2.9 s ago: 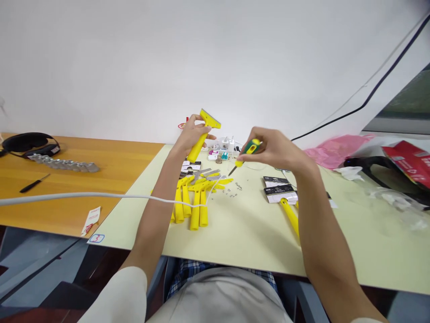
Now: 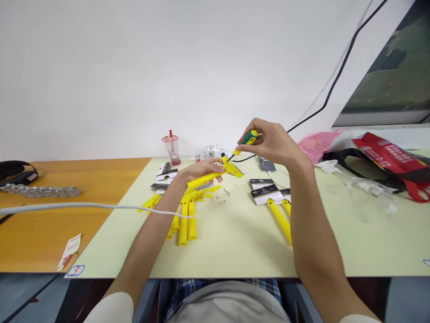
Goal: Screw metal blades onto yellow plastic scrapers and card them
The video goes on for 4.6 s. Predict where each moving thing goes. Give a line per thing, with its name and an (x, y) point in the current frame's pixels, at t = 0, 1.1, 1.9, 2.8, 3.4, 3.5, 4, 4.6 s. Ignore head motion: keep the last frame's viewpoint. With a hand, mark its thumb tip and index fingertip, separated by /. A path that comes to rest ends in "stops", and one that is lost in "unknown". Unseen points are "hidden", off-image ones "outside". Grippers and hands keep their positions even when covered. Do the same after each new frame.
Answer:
green and yellow screwdriver: (244, 144) (259, 124) (247, 121) (242, 121) (251, 119) (248, 124) (235, 126) (235, 127)
yellow scraper with metal blade: (211, 176) (217, 167) (206, 156) (199, 153) (203, 154) (202, 154) (194, 150) (193, 150)
left hand: (226, 171)/(226, 166) (236, 153)/(225, 146) (226, 142)/(210, 135) (220, 135)/(204, 130) (224, 142)/(209, 131) (223, 140)/(208, 131) (213, 135)/(197, 126) (212, 133)/(197, 127)
right hand: (234, 147)/(245, 141) (250, 130)/(253, 113) (242, 128)/(250, 118) (244, 122)/(248, 118) (244, 119)/(254, 107) (242, 120)/(253, 118) (233, 132)/(243, 129) (234, 129)/(249, 134)

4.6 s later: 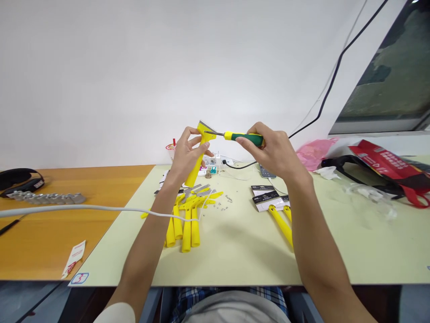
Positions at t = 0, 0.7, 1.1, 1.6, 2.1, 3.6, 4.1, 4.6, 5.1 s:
left hand: (215, 142)/(202, 137) (219, 144)/(206, 139) (222, 146)/(209, 140) (224, 146)/(210, 140) (222, 147)/(208, 143) (219, 144)/(203, 139) (213, 142)/(199, 136) (213, 142)/(197, 136) (217, 143)/(203, 138)
right hand: (236, 139)/(250, 143) (239, 143)/(253, 140) (245, 134)/(254, 145) (242, 140)/(257, 140) (241, 139)/(253, 145) (241, 133)/(251, 139) (241, 138)/(253, 144) (239, 142)/(249, 144) (240, 139)/(259, 154)

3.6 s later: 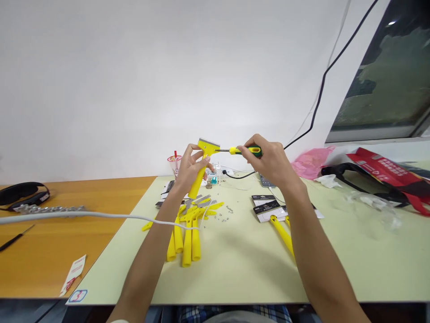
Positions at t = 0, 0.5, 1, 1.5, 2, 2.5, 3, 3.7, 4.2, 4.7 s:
green and yellow screwdriver: (239, 151) (238, 150) (236, 151) (239, 154) (235, 157) (231, 151) (231, 145) (242, 144) (247, 143) (258, 138)
yellow scraper with metal blade: (201, 170) (196, 167) (195, 168) (198, 168) (196, 163) (185, 150) (201, 180) (222, 172) (230, 171) (234, 165)
black and white packaging card: hidden hidden hidden hidden hidden hidden hidden hidden (171, 192) (209, 183)
left hand: (216, 157)/(202, 152) (211, 155)/(198, 150) (210, 155)/(196, 150) (215, 157)/(202, 152) (208, 156)/(198, 150) (196, 147)/(186, 143) (211, 180)/(211, 176) (177, 199)/(175, 194) (173, 190)/(170, 195) (208, 179)/(206, 185)
right hand: (236, 147)/(246, 152) (237, 151)/(249, 156) (235, 155)/(245, 156) (236, 152)/(255, 165) (232, 156)/(245, 171) (229, 153)/(233, 159) (226, 147)/(231, 163) (232, 162)/(244, 161) (239, 159)/(253, 161) (247, 154)/(260, 155)

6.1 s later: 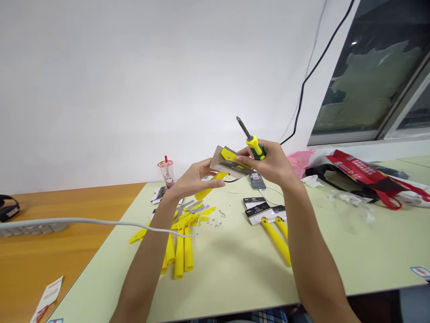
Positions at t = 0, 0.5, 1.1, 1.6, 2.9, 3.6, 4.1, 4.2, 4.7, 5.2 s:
green and yellow screwdriver: (252, 142) (243, 145) (235, 157) (228, 162) (240, 156) (245, 170) (244, 198) (246, 197) (261, 228) (276, 222)
yellow scraper with metal blade: (216, 179) (212, 181) (206, 188) (212, 193) (218, 182) (247, 209) (257, 233) (253, 233) (272, 236) (291, 236)
black and white packaging card: (228, 162) (229, 163) (212, 167) (217, 169) (226, 157) (249, 184) (248, 211) (246, 212) (258, 211) (271, 210)
left hand: (227, 181)/(228, 166) (229, 167)/(225, 169) (220, 171)/(209, 183) (226, 178)/(219, 193) (226, 166)/(226, 166) (250, 195)/(249, 204) (153, 237)/(141, 254) (144, 239)/(143, 255) (161, 248)/(163, 232) (154, 250)/(157, 228)
right hand: (233, 158)/(251, 161) (234, 156)/(242, 160) (228, 165)/(222, 154) (224, 168)/(231, 168) (234, 161)/(233, 152) (243, 181)/(255, 179) (243, 202)/(248, 202) (245, 203)/(245, 203) (273, 235)/(255, 222) (285, 228)/(271, 218)

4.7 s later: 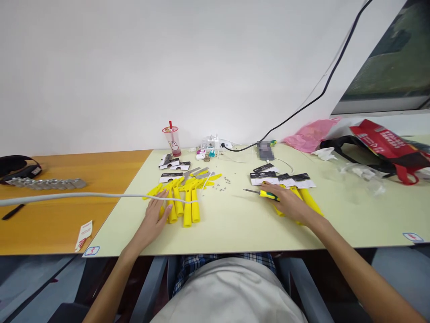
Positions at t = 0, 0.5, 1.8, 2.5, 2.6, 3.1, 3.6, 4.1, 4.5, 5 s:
green and yellow screwdriver: (263, 194) (279, 190) (265, 180) (280, 190) (282, 193) (284, 198) (257, 210) (258, 207) (261, 206) (275, 192)
yellow scraper with metal blade: (274, 201) (293, 202) (292, 199) (290, 197) (291, 199) (277, 198) (250, 197) (252, 217) (256, 228) (231, 180)
black and white packaging card: (264, 179) (277, 179) (279, 179) (279, 179) (278, 181) (267, 180) (243, 201) (240, 213) (239, 211) (253, 199)
left hand: (171, 205)/(172, 193) (164, 206)/(166, 189) (159, 207)/(159, 189) (158, 207)/(162, 196) (156, 211)/(162, 212) (222, 209)/(232, 200) (240, 199)/(244, 197) (238, 197)/(243, 201) (235, 197)/(241, 202) (216, 164)/(220, 168)
right hand: (274, 201)/(258, 189) (287, 195)/(275, 186) (255, 179)/(259, 189) (284, 193)/(284, 188) (290, 199)/(287, 192) (271, 198)/(278, 185) (249, 213)/(268, 183) (249, 208)/(249, 202) (252, 209)/(249, 207) (265, 196)/(264, 199)

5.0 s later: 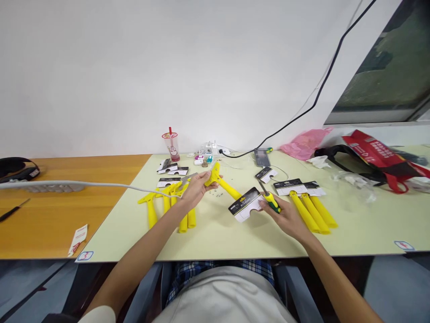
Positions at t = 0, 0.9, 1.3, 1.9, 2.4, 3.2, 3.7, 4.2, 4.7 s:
green and yellow screwdriver: (269, 198) (269, 166) (249, 201) (237, 202) (227, 205) (277, 198) (259, 187) (238, 175) (236, 177)
yellow scraper with metal blade: (226, 186) (212, 176) (206, 168) (206, 174) (220, 183) (285, 194) (290, 199) (290, 205) (290, 205)
black and white packaging card: (265, 174) (261, 170) (237, 175) (223, 179) (216, 180) (274, 186) stops
yellow scraper without blade: (150, 211) (150, 211) (150, 211) (150, 211) (150, 211) (150, 211) (153, 213) (160, 184) (212, 166)
left hand: (213, 170)/(217, 174) (195, 167)/(196, 168) (186, 163)/(189, 166) (195, 165)/(199, 172) (211, 176)/(215, 178) (228, 205)/(234, 207) (157, 202)/(152, 201) (160, 179)/(160, 172) (212, 158)/(214, 157)
right hand: (259, 201)/(259, 205) (258, 179)/(270, 176) (237, 191)/(246, 191) (225, 194)/(234, 191) (216, 197)/(227, 193) (268, 196)/(278, 195) (249, 182)/(261, 186) (228, 170)/(228, 188) (228, 176)/(230, 184)

